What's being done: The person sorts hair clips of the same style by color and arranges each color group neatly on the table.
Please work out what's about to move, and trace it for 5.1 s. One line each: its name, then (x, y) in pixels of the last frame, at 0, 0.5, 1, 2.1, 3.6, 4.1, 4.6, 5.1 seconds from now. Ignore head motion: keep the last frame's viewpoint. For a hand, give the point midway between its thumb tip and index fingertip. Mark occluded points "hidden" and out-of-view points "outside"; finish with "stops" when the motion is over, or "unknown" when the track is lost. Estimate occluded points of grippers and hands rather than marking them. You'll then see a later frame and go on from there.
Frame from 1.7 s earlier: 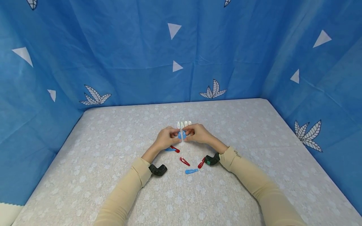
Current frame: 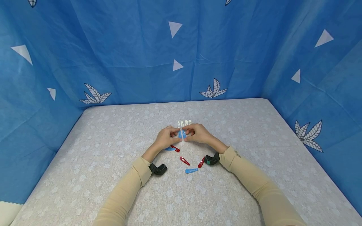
left hand: (181, 135) (180, 135) (180, 135) (170, 141) (171, 150) stops
right hand: (183, 135) (183, 134) (183, 135) (193, 138) (196, 150) (196, 152) (195, 155) (194, 163)

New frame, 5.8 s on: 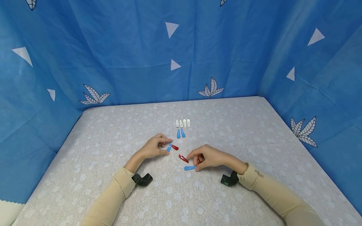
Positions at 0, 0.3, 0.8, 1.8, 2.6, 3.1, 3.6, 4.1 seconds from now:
blue hair clip: (169, 148) (170, 147) (169, 147) (170, 147) (172, 138) (180, 132) (185, 131) (187, 132)
blue hair clip: (190, 168) (190, 167) (189, 167) (190, 165) (193, 145) (193, 131) stops
left hand: (170, 148) (171, 148) (171, 149) (171, 148) (173, 140) (183, 133) (187, 132) (187, 132)
right hand: (190, 167) (189, 169) (188, 170) (189, 169) (192, 147) (192, 132) stops

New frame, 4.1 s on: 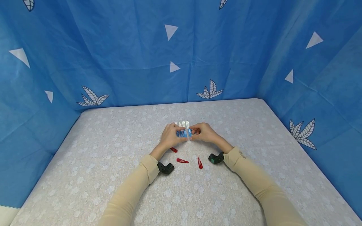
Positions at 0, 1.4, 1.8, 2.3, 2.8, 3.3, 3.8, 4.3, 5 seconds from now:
left hand: (186, 134) (187, 134) (185, 133) (176, 133) (177, 135) stops
right hand: (189, 134) (188, 134) (188, 134) (189, 133) (190, 138) (185, 148) (180, 151) (179, 159) (179, 163)

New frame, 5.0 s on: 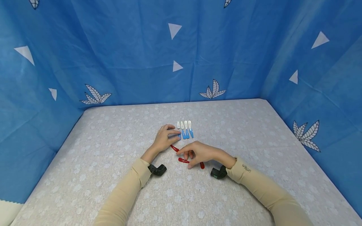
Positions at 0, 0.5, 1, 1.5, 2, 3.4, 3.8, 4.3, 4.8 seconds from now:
red hair clip: (184, 161) (183, 161) (184, 161) (184, 161) (184, 161) (184, 161) (185, 161) (185, 159) (187, 144)
left hand: (179, 136) (179, 136) (179, 136) (176, 130) (173, 143) (175, 149) stops
right hand: (181, 163) (179, 159) (177, 152) (181, 154) (183, 160) (183, 165) (184, 165) (184, 163) (185, 146)

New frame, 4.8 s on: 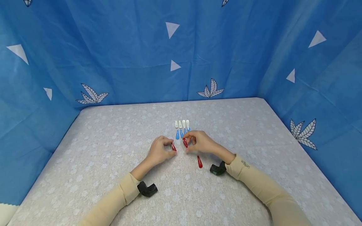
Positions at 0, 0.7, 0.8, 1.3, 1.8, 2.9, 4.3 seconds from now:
right hand: (183, 146) (182, 146) (182, 146) (181, 146) (181, 145) (188, 147) (198, 165)

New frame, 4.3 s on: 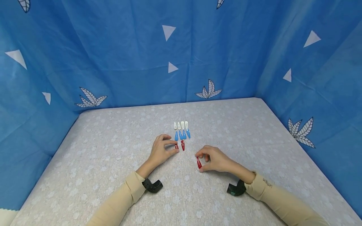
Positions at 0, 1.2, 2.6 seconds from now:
red hair clip: (199, 163) (194, 145) (188, 144)
right hand: (197, 166) (192, 146) (186, 145)

